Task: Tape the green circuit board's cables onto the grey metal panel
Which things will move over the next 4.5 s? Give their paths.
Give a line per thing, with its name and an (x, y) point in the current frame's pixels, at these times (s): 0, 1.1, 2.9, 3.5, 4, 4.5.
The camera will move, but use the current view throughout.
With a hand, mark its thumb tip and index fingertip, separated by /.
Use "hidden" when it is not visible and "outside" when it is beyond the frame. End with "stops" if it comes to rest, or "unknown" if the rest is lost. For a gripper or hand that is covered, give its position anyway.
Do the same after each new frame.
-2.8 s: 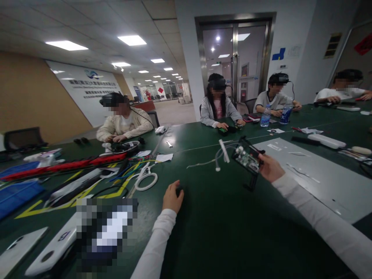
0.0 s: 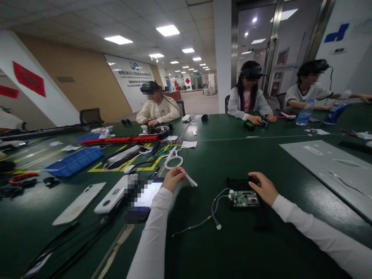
white tape strip: (191, 181) (188, 184) (188, 177) (187, 174) (187, 172) (187, 169)
left hand: (186, 174)/(183, 172) (186, 175)/(184, 173) (188, 176)/(186, 164) (188, 177)/(186, 172) unknown

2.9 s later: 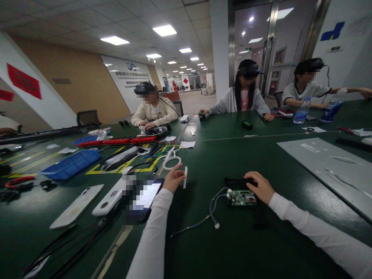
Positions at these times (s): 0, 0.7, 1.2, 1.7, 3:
white tape strip: (185, 177) (184, 175) (185, 172) (185, 169) (188, 174)

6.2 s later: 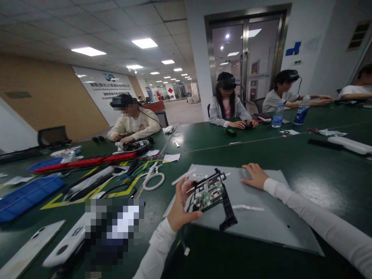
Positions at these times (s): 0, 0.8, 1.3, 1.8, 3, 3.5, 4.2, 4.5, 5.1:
green circuit board in black bracket with cables: (208, 195) (210, 196) (213, 197) (233, 216) (232, 221) stops
grey metal panel: (241, 205) (230, 221) stops
white tape strip: (183, 177) (185, 176) (188, 177) (214, 189) (207, 196) (205, 198) (184, 196) (158, 185) (142, 182)
white tape strip: (248, 208) (248, 208) (247, 186) (247, 165) (234, 158) (222, 169) (204, 183) (181, 209) (159, 237)
white tape strip: hidden hidden hidden hidden (220, 191) (208, 200) (201, 202) stops
left hand: (200, 214)/(188, 178) (202, 214)/(187, 180) (204, 216)/(188, 181) (227, 237)/(214, 192) (208, 204)/(206, 190) (214, 206)/(214, 203) (189, 194)/(190, 189) (161, 188)/(158, 181) (147, 194)/(146, 190)
right hand: (243, 180)/(243, 166) (238, 212)/(237, 211) (240, 214)/(241, 213) (244, 193)/(248, 168) (225, 179)/(236, 159) (217, 195)/(226, 169) (212, 194)/(211, 183) (194, 205)/(194, 201) (190, 217)/(188, 206)

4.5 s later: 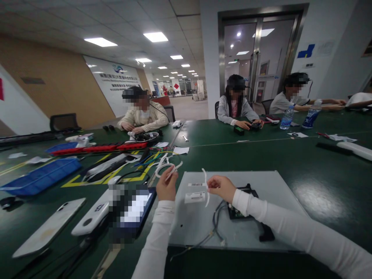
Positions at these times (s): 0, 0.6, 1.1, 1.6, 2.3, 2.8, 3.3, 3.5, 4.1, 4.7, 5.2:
white tape strip: (174, 170) (158, 167) (157, 167) (156, 168) (172, 176) (181, 180) (183, 177) (183, 179) (181, 189) (183, 191) (185, 192)
white tape strip: (206, 186) (185, 208) (168, 211) stops
white tape strip: (221, 185) (223, 184) (218, 189) (211, 195) (201, 203) stops
left hand: (177, 173)/(174, 167) (163, 178)/(161, 175) (153, 176)/(156, 175) (153, 178)/(150, 177) (177, 188)/(173, 177) (192, 210)/(184, 183) (181, 190)/(178, 178) (180, 189)/(178, 179) (173, 187)/(173, 187) (183, 193)/(184, 190) (183, 194)/(185, 193)
right hand: (208, 191)/(207, 187) (202, 202)/(200, 193) (220, 189)/(216, 191) (222, 172)/(220, 174) (193, 192)/(194, 190) (196, 189)/(194, 188) (195, 180)/(188, 168) (191, 179)/(186, 175) (187, 179)/(186, 180) (185, 189)/(185, 190) (184, 193)/(186, 191)

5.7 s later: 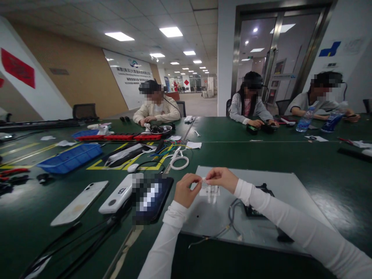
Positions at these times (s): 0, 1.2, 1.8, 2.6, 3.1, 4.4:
white tape roll: (179, 163) (183, 160) (205, 155) (264, 160) (271, 148) (280, 157)
left hand: (201, 182)/(202, 183) (182, 162)/(181, 161) (200, 153)/(199, 157) (255, 156)/(257, 158) (265, 158)/(270, 155) (235, 141)/(233, 132)
right hand: (207, 183)/(208, 179) (286, 188)/(282, 189) (278, 183)/(274, 181) (269, 163)/(260, 162) (269, 163)/(267, 159) (269, 155)/(267, 156)

